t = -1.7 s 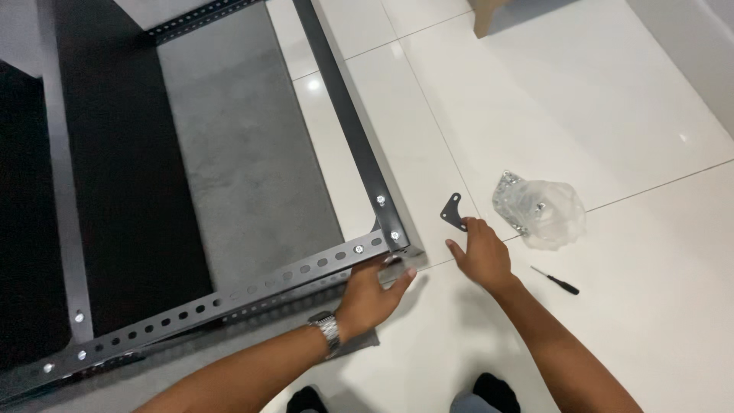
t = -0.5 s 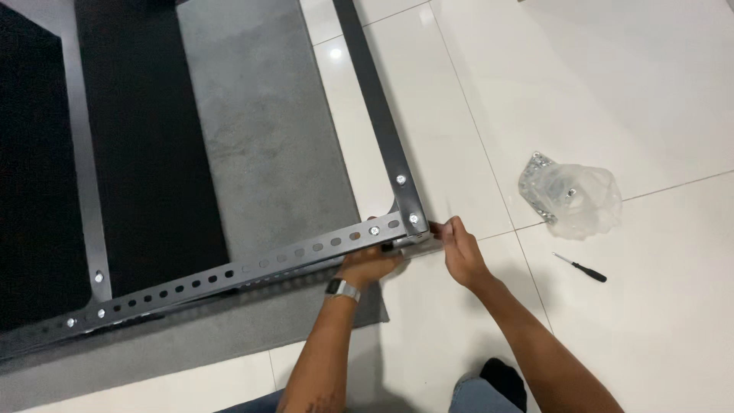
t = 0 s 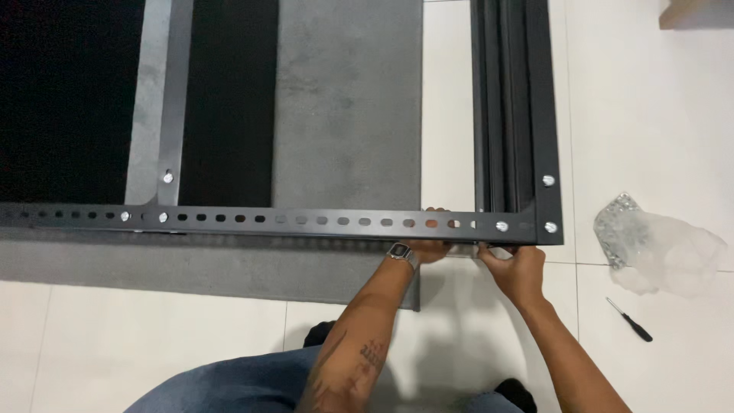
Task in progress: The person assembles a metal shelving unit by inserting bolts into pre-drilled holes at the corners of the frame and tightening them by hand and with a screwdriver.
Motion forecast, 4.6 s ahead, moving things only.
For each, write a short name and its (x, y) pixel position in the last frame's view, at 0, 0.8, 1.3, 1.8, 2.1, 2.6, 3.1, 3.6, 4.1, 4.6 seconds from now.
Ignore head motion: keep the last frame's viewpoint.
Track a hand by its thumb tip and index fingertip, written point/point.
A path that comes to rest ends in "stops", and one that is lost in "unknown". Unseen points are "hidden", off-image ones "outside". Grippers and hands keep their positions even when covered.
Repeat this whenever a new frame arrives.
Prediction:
dark metal shelving frame: (281, 220) (276, 235) (300, 225) (295, 216) (297, 220) (312, 222) (325, 226) (330, 222) stops
black corner bracket: hidden hidden (519, 214) (522, 212) (509, 224) (506, 248) hidden hidden hidden hidden
left hand: (458, 228)/(456, 219) (470, 241)/(459, 234) (483, 247)/(466, 243) (470, 247)/(455, 229) (471, 244)/(467, 245) (482, 271)/(475, 258) (442, 231)/(449, 245) (473, 235)/(472, 221) (478, 245)/(479, 221) (484, 241)/(479, 227)
right hand: (483, 246)/(497, 242) (503, 246)/(502, 260) (523, 218)/(505, 236) (528, 209)/(495, 230) (514, 235)/(495, 232) (494, 264)/(497, 275) (508, 274)/(495, 280) (515, 266)/(503, 278) stops

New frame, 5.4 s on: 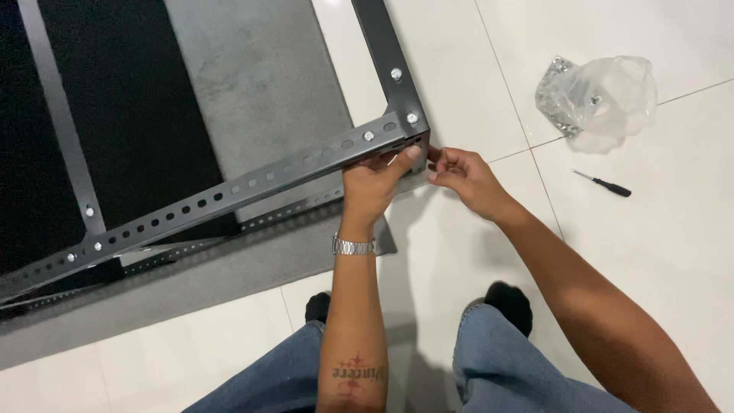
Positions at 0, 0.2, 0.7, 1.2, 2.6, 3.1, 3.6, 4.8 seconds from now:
dark metal shelving frame: (220, 196) (217, 195) (227, 204) (237, 202) (219, 195) stops
left hand: (418, 158)/(399, 129) (414, 160)/(396, 133) (418, 164)/(408, 146) (411, 176)/(405, 167) (409, 151)/(406, 143) (413, 152)/(404, 135) (414, 151)/(406, 133) (420, 150)/(414, 153)
right hand: (426, 176)/(434, 176) (425, 182)/(433, 179) (431, 176)/(437, 163) (471, 164)/(467, 151) (586, 113)/(593, 126) (596, 101)/(597, 101) (621, 93)/(614, 90) (432, 153)/(454, 153)

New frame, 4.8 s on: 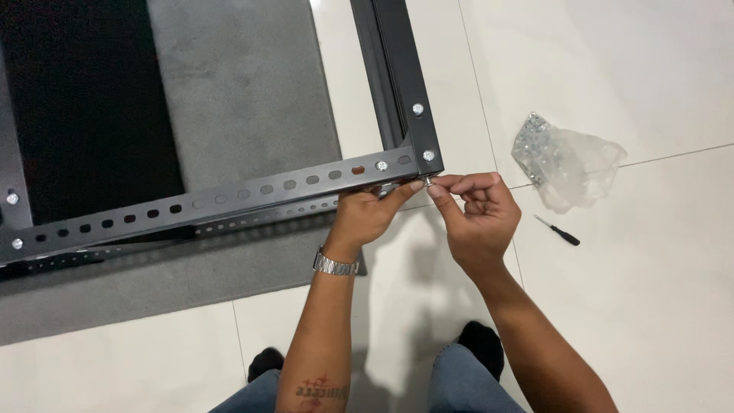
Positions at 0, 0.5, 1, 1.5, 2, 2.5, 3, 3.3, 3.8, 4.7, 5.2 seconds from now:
dark metal shelving frame: (197, 204) (202, 210) (197, 206) (218, 202) (216, 201) (213, 201) (200, 209) (184, 212) stops
small silver nut: hidden hidden hidden hidden hidden hidden (531, 204) (442, 191) (431, 188) hidden hidden
left hand: (423, 183)/(417, 184) (429, 185)/(422, 189) (427, 187)/(415, 168) (429, 184)/(418, 170) (412, 186)/(406, 168) (409, 185)/(402, 166) (425, 190)/(418, 176) (432, 187)/(424, 168) (434, 202)/(411, 168) (417, 190)/(410, 174) (402, 192)/(398, 175)
right hand: (434, 187)/(457, 191) (434, 183)/(455, 167) (430, 182)/(444, 162) (425, 185)/(438, 172) (557, 173)/(559, 165) (557, 160)/(564, 160) (530, 208)/(533, 203) (441, 197)/(449, 191) (432, 192)/(441, 187) (420, 194)/(423, 185) (435, 185)/(459, 177)

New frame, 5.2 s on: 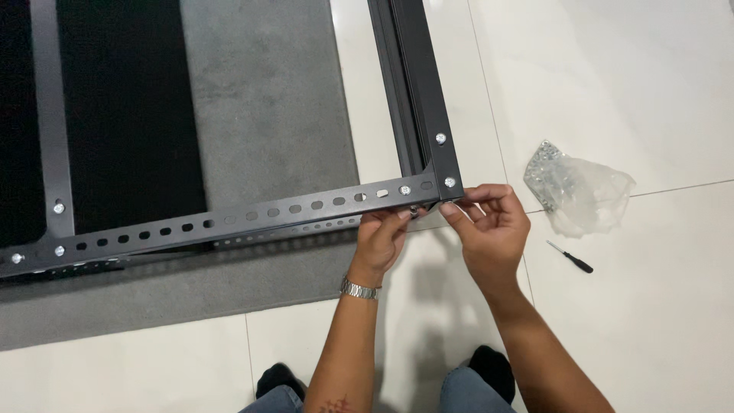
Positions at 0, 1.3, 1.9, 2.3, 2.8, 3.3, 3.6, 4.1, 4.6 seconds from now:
left hand: (413, 211)/(410, 194) (424, 200)/(434, 189) (426, 200)/(432, 191) (432, 200)/(438, 186) (431, 195)/(438, 184) (435, 195)/(443, 184) (431, 193)/(438, 187) (426, 197)/(433, 192) (429, 201)/(441, 186)
right hand: (446, 206)/(470, 199) (442, 212)/(459, 188) stops

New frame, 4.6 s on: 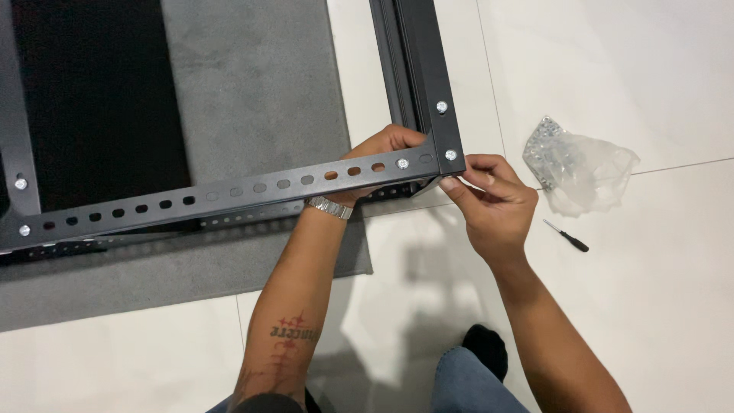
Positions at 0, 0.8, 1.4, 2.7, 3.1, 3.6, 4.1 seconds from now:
dark metal shelving frame: (190, 200) (191, 202) (189, 202) (192, 202) (175, 202) (178, 204) (192, 200)
left hand: (427, 177)/(439, 161) (431, 171)/(440, 158) (425, 176)/(439, 159) (429, 177)/(437, 160) (434, 173)/(442, 163) (437, 163)/(428, 171) (432, 180)/(446, 158)

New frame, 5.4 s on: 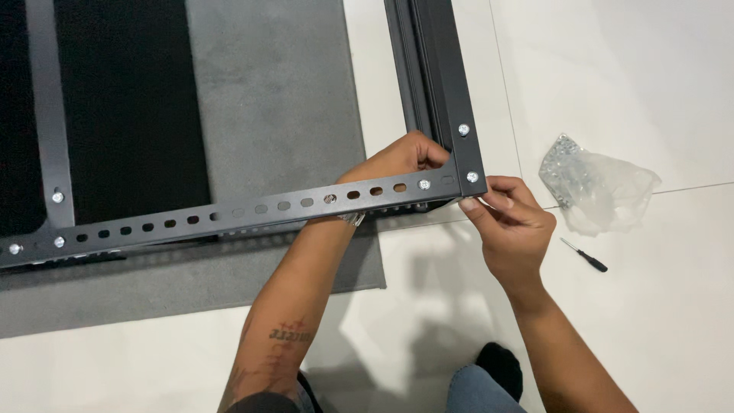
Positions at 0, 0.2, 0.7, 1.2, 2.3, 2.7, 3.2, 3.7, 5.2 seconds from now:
dark metal shelving frame: (216, 217) (215, 218) (215, 219) (215, 220) (218, 223) (232, 214) (218, 210) (208, 212) (201, 223)
small silver bolt: hidden hidden hidden hidden hidden hidden (463, 193) (474, 193) (484, 196)
black-handled screwdriver: (586, 257) (586, 257) (586, 257) (586, 257) (586, 257) (576, 247) (514, 229) (495, 231) (489, 222)
left hand: (450, 197)/(457, 187) (452, 200)/(461, 186) (447, 201)/(458, 187) (456, 210)/(465, 194) (454, 205)/(459, 196) (440, 198)/(450, 185) (446, 193)/(453, 180) (452, 188)/(461, 177) (470, 197)/(478, 184)
right hand: (466, 200)/(479, 185) (465, 200)/(479, 184) (466, 202)/(478, 185) (465, 205)/(478, 186) (472, 203)/(481, 196) (558, 249)/(568, 245) (506, 225)/(495, 222) (489, 220)/(472, 224) (491, 217)/(480, 244)

